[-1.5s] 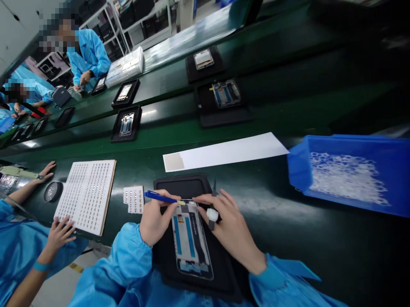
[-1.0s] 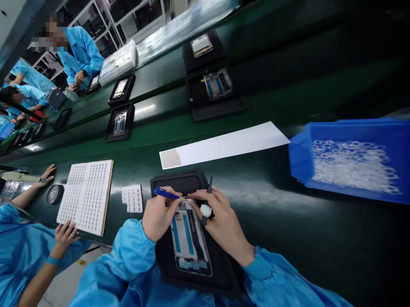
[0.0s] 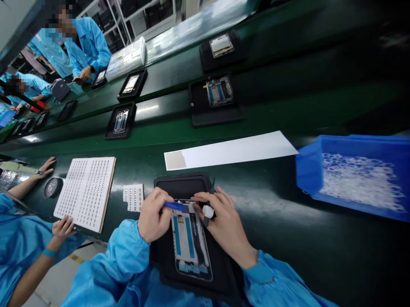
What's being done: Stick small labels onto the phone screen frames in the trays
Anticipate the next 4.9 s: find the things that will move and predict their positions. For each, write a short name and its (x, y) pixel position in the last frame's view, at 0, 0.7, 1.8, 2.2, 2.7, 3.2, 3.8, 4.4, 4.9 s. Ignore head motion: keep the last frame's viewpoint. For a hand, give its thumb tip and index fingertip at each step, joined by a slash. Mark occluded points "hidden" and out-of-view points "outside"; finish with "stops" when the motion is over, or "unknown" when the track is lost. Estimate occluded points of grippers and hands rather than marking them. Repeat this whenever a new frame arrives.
blue pen-shaped tool: (176, 206) (192, 206) (190, 174) (177, 161) (190, 189) (191, 191) (198, 194) (159, 201) (114, 196)
black tweezers with white tape: (208, 210) (261, 180) (204, 151) (229, 192) (223, 207) (223, 208) (223, 211) (254, 224) (255, 208)
black tray with phone frame: (191, 239) (190, 236) (189, 231) (189, 231) (191, 239) (191, 238) (191, 238) (187, 242) (154, 198)
left hand: (169, 201)/(175, 203) (176, 194)/(185, 185) (177, 168)/(188, 166) (173, 169)/(177, 165) (184, 198)/(184, 201) (186, 198)/(185, 200) (188, 199)/(186, 199) (163, 205)/(164, 198) (127, 197)/(126, 183)
right hand: (197, 203)/(194, 197) (233, 170)/(223, 164) (188, 149)/(198, 153) (210, 182)/(221, 191) (203, 199)/(207, 208) (203, 199)/(207, 208) (203, 202)/(208, 210) (227, 209)/(231, 213) (233, 195)/(222, 183)

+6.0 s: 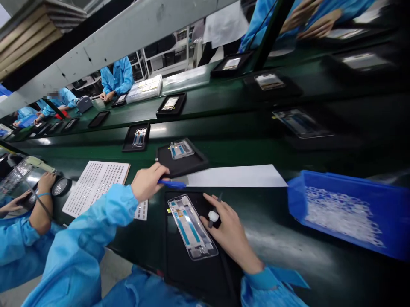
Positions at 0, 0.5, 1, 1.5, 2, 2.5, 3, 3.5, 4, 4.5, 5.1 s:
blue pen-shaped tool: (172, 183) (167, 291) (118, 214) (128, 217) (128, 219) (150, 207) (157, 205) (164, 204) (171, 205) (175, 205) (188, 214)
black tweezers with white tape: (215, 217) (236, 240) (168, 237) (148, 225) (170, 221) (201, 217) (337, 207) (198, 271) (205, 221) stops
black tray with phone frame: (194, 239) (197, 237) (194, 226) (194, 226) (194, 226) (194, 226) (194, 226) (192, 237) (191, 244) stops
left hand: (166, 179)/(168, 175) (173, 279)/(175, 270) (129, 212)/(128, 210) (134, 216)/(137, 216) (143, 217)/(138, 216) (167, 210)/(159, 209) (173, 209)/(165, 207) (178, 209)/(173, 204) (180, 208)/(178, 207) (183, 207)/(182, 206) (187, 211)/(189, 209)
right hand: (207, 213)/(205, 196) (213, 231)/(220, 216) (171, 233)/(154, 224) (155, 229)/(139, 226) (155, 215)/(157, 211) (180, 215)/(186, 211) (320, 199)/(318, 189) (208, 272)/(184, 265) (199, 212)/(193, 207) stops

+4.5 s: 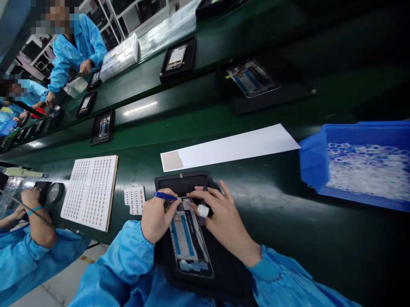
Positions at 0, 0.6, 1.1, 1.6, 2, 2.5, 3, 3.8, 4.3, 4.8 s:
blue pen-shaped tool: (168, 197) (183, 204) (186, 223) (189, 221) (186, 178) (188, 179) (188, 178) (184, 187) (187, 190) (192, 195)
black tweezers with white tape: (203, 210) (204, 209) (204, 210) (220, 204) (205, 150) (201, 152) (202, 151) (213, 198) (211, 199) (210, 199)
left hand: (177, 198)/(176, 196) (182, 202)/(183, 198) (169, 209)/(178, 204) (174, 206)/(183, 198) (169, 170)/(184, 170) (169, 170)/(185, 170) (170, 170)/(184, 170) (180, 194)/(180, 197) (181, 197)/(179, 198) (183, 199)/(183, 196)
right hand: (194, 202)/(188, 197) (195, 202)/(188, 197) (193, 203)/(190, 200) (206, 196)/(197, 188) (187, 150)/(192, 154) (185, 153)/(195, 156) (184, 153)/(195, 156) (189, 195)/(198, 201) stops

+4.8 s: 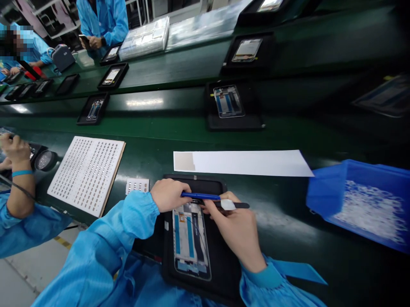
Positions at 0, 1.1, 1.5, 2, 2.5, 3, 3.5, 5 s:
blue pen-shaped tool: (200, 196) (146, 252) (126, 117) (108, 158) (127, 186) (121, 186) (145, 193) (172, 214)
black tweezers with white tape: (225, 205) (270, 244) (237, 192) (227, 200) (148, 204) (178, 201) (211, 209) (247, 218)
black tray with phone frame: (193, 237) (193, 242) (153, 115) (129, 99) stops
left hand: (190, 199)/(189, 196) (154, 245)/(152, 216) (136, 122)/(131, 119) (115, 148)/(124, 167) (134, 188)/(136, 185) (138, 188)/(131, 185) (165, 198)/(159, 194) (195, 210)/(196, 210)
right hand: (206, 197)/(210, 207) (250, 226)/(233, 223) (229, 183)/(225, 171) (212, 189)/(211, 175) (159, 209)/(139, 203) (156, 200)/(157, 190) (184, 202)/(186, 189) (216, 204)/(220, 194)

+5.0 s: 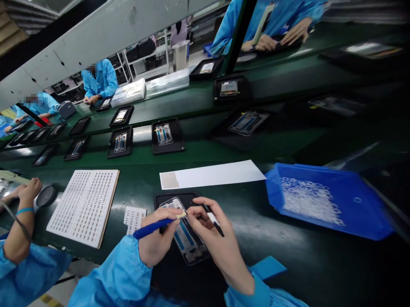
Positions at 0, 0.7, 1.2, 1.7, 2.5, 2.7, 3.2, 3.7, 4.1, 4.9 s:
blue pen-shaped tool: (158, 225) (161, 235) (160, 204) (161, 232) (160, 205) (147, 205) (146, 209) (162, 213) (172, 211) (185, 214)
black tweezers with white tape: (213, 219) (217, 221) (220, 222) (221, 221) (244, 219) (368, 197) (187, 210) (208, 227) (207, 228) (206, 230)
black tray with phone frame: (184, 237) (184, 237) (184, 237) (184, 237) (184, 237) (184, 237) (187, 237) (192, 248) (192, 246) (194, 245)
left hand: (175, 219)/(175, 219) (178, 222)/(181, 224) (175, 208)/(167, 204) (182, 223)/(182, 225) (173, 208)/(165, 204) (164, 208)/(155, 205) (161, 211)/(157, 209) (172, 215)/(173, 213) (180, 213)/(182, 210) (189, 215)/(192, 213)
right hand: (188, 211)/(194, 204) (191, 213)/(197, 205) (193, 215)/(198, 205) (195, 214)/(201, 205) (215, 208)/(224, 200) (314, 187)/(341, 181) (186, 204)/(179, 201) (200, 219)/(196, 213) (201, 220)/(195, 212) (204, 221)/(195, 212)

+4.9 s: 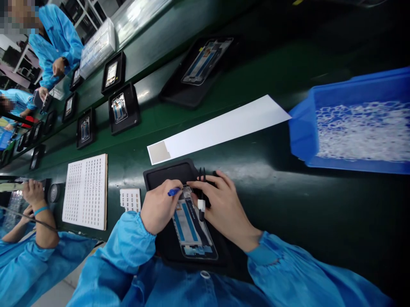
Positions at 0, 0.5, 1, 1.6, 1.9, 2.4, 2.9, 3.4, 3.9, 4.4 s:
blue pen-shaped tool: (174, 191) (168, 206) (169, 196) (189, 210) (188, 215) (193, 212) (176, 172) (179, 173) (169, 167) (181, 176)
black tweezers with white tape: (202, 201) (202, 203) (202, 203) (203, 202) (204, 202) (247, 189) (191, 141) (187, 144) (219, 181) (212, 185)
left hand: (179, 191)/(183, 188) (176, 198)/(180, 197) (177, 191)/(179, 190) (171, 197)/(181, 188) (169, 199)/(180, 189) (176, 202)/(184, 191) (162, 169)/(172, 161) (164, 170)/(174, 162) (168, 173)/(171, 173) (178, 185)/(178, 191)
right hand: (199, 191)/(188, 184) (197, 191)/(188, 185) (197, 191)/(189, 186) (193, 193)/(189, 188) (193, 193)/(189, 187) (221, 179)/(211, 169) (173, 144)/(182, 146) (170, 148)/(181, 148) (195, 180)/(207, 185) (191, 183)/(198, 191)

